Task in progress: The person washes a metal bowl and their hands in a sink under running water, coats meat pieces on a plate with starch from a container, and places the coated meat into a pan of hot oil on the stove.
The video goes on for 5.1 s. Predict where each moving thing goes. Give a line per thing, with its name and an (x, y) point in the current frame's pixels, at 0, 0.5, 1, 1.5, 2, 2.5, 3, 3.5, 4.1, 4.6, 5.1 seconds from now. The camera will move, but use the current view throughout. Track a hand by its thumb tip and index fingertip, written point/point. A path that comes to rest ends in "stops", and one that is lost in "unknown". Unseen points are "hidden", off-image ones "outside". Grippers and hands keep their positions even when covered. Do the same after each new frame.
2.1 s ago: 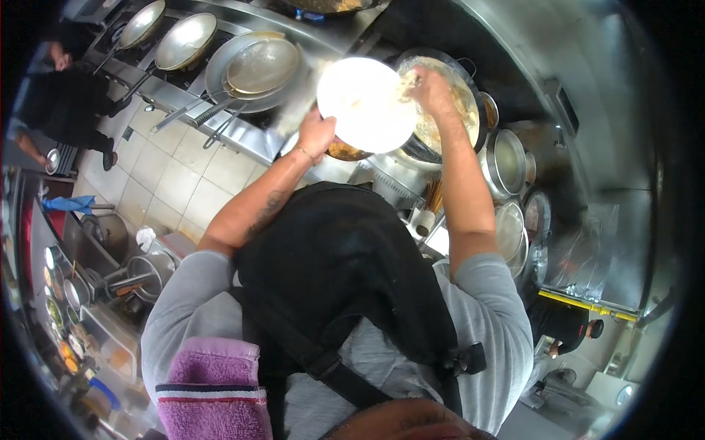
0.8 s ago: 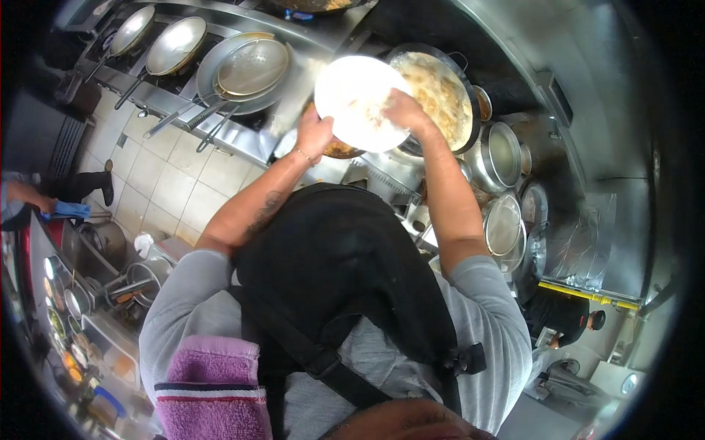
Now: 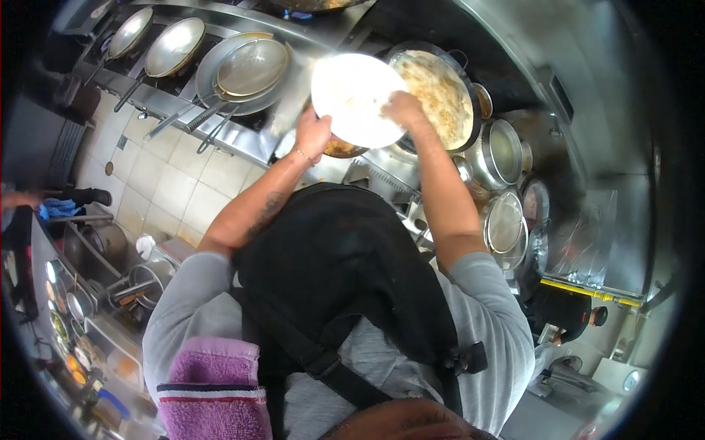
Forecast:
white round plate: (360, 100) (365, 99) (371, 102) (339, 102) (383, 96) (380, 109) (377, 115) (379, 114) (377, 106) stops
starch-coated meat piece: (379, 110) (368, 106) (452, 74) hidden hidden hidden hidden hidden hidden hidden hidden
starch-coated meat piece: hidden hidden (356, 101) (324, 100) (371, 87) (404, 90) (361, 117) (371, 113) (395, 100) (406, 90) (390, 94)
left hand: (330, 113)/(337, 103) (337, 113)/(343, 103) (338, 116)/(341, 107) (312, 131)/(310, 120) (350, 111)/(355, 101) (345, 121)/(353, 110) (344, 123)/(351, 115) (345, 120)/(352, 114) (344, 115)/(353, 108) stops
right hand: (386, 105)/(389, 96) (384, 115)/(378, 97) (460, 75)/(467, 66) (447, 62)/(450, 62) (386, 82)/(382, 63) (410, 89)/(411, 68) (366, 113)/(359, 100) (376, 109)/(368, 98) (394, 109)/(391, 88) (402, 89)/(402, 79) (389, 95)/(391, 84)

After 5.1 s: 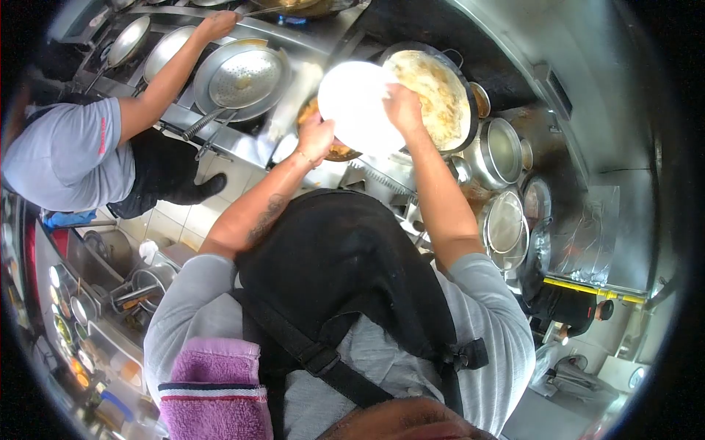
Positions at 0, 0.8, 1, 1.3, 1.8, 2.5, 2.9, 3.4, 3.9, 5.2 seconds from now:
starch-coated meat piece: (382, 97) (363, 93) (369, 110) (371, 112) (361, 116) (382, 95) (369, 104) (363, 100) (351, 106) (366, 103)
right hand: (381, 97)/(383, 87) (369, 96)/(365, 81) (376, 110)/(371, 97) (377, 114)/(372, 101) (367, 117)/(366, 105) (384, 95)/(385, 85) (371, 98)/(378, 92) (362, 97)/(358, 87) (356, 107)/(357, 88) (363, 106)/(376, 94)

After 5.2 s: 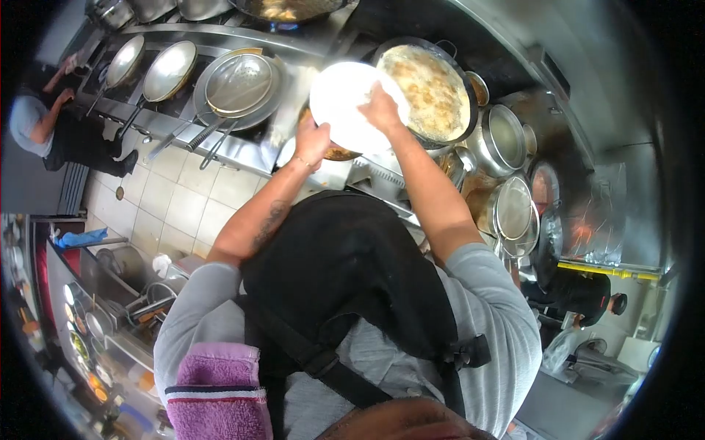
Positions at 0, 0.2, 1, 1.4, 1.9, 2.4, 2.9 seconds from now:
white round plate: (358, 107) (353, 103) (360, 101) (347, 102) (302, 107) (363, 107) (412, 243)
starch-coated meat piece: (362, 100) (374, 91) (384, 92) (463, 83) (461, 109) hidden hidden
left hand: (329, 121)/(335, 113) (327, 118)/(334, 110) (329, 117)/(335, 110) (315, 123)/(318, 114) (279, 140)/(276, 125) (318, 122)/(326, 115) (376, 215)/(383, 216)
right hand: (361, 103)/(372, 91) (368, 97)/(377, 79) (386, 98)/(385, 79) (474, 86)/(483, 72) (472, 93)/(470, 92) (488, 153)/(494, 141) (395, 376)/(405, 369)

